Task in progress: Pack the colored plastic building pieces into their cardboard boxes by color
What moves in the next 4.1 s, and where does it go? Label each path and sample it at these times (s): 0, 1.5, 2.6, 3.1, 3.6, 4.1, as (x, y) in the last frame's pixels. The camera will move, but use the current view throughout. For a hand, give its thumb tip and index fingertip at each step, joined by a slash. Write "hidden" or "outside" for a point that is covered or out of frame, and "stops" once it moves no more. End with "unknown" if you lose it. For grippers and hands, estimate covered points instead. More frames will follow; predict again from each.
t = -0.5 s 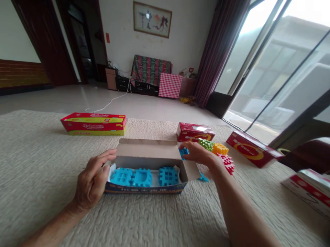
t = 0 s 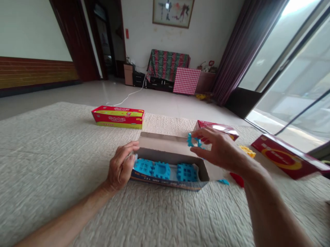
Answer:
blue cardboard battery box: (166, 167) (167, 164) (160, 157) (159, 158) (167, 164) (166, 166)
blue plastic building piece: (194, 141) (145, 164) stops
blue plastic building piece: hidden (203, 151) (164, 165) (162, 169) stops
right hand: (192, 149)/(191, 140) (210, 153)/(198, 146) (161, 172)/(157, 158) (164, 171)/(159, 157) (208, 147)/(202, 142) (202, 161)/(195, 152)

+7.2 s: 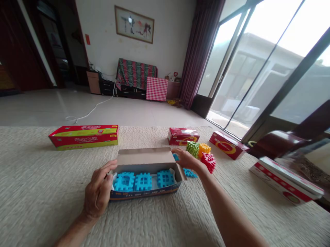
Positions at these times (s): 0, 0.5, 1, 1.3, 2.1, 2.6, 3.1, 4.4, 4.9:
blue plastic building piece: (176, 157) (176, 158) (174, 144) (145, 171) (142, 181) (142, 181) (142, 181) hidden hidden
blue plastic building piece: hidden hidden hidden hidden (175, 159) (176, 159) (178, 148) (142, 179) (142, 179)
right hand: (176, 161)/(170, 156) (173, 162)/(170, 159) (174, 151)/(171, 145) (150, 177)/(143, 167) (175, 152)/(171, 148) (175, 164)/(171, 158) (178, 153)/(175, 147) (190, 158)/(183, 154) (185, 180)/(181, 164)

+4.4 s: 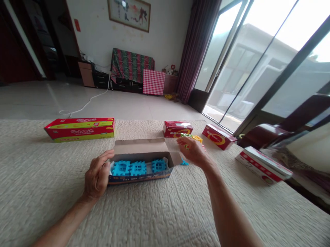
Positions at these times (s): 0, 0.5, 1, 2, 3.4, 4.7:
blue plastic building piece: (185, 163) (178, 164) (171, 162) (149, 155) (154, 158) (156, 166)
left hand: (108, 164)/(114, 156) (106, 163)/(113, 156) (107, 163)/(114, 156) (107, 163)/(114, 157) (107, 162)/(114, 156) (93, 162)/(97, 157)
right hand: (182, 147)/(176, 144) (178, 168)/(175, 154) (177, 164)/(174, 165) (153, 156)/(150, 149) (157, 159)/(151, 155) unknown

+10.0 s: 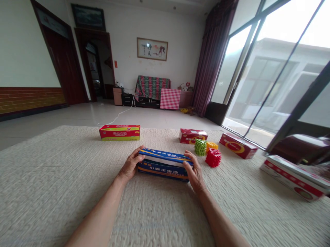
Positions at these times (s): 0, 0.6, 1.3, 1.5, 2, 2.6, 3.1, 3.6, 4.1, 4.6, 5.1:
blue cardboard battery box: (164, 165) (164, 165) (164, 164) (165, 164) (165, 163) (168, 159) (167, 157) (160, 142) (159, 136) (158, 134) (156, 133)
left hand: (144, 155)/(144, 147) (143, 154)/(144, 149) (143, 155)/(145, 147) (145, 152)/(146, 147) (145, 154)/(145, 147) (147, 152)/(146, 148) (151, 161)/(145, 151) (146, 146)/(141, 140) (147, 140)/(143, 138) (147, 140)/(146, 139) (149, 142)/(150, 141)
right hand: (185, 161)/(184, 156) (185, 161)/(182, 158) (187, 161)/(186, 152) (187, 161)/(188, 153) (187, 162)/(188, 153) (191, 158)/(192, 152) (183, 165)/(191, 156) (174, 150)/(177, 143) (173, 142)/(175, 137) (174, 141)/(174, 139) (173, 143)/(172, 139)

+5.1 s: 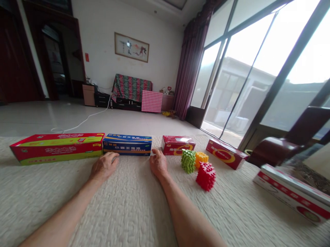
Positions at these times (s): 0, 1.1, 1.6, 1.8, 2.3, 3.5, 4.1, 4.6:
dark red cardboard box with white label: (178, 145) (179, 136) (167, 172) (165, 204) (166, 205) (165, 211) (170, 215) (174, 216)
left hand: (117, 157)/(119, 156) (166, 141)/(165, 131) (144, 175)/(144, 162) (138, 215)/(140, 196) (133, 216)/(138, 196) (132, 231)/(130, 179) (132, 234)/(131, 178) (137, 234)/(133, 180)
right hand: (153, 157)/(151, 150) (193, 131)/(190, 132) (193, 163)/(188, 163) (197, 200)/(192, 190) (195, 211)/(192, 179) (202, 221)/(194, 179) (203, 217)/(196, 182) (208, 193)/(198, 188)

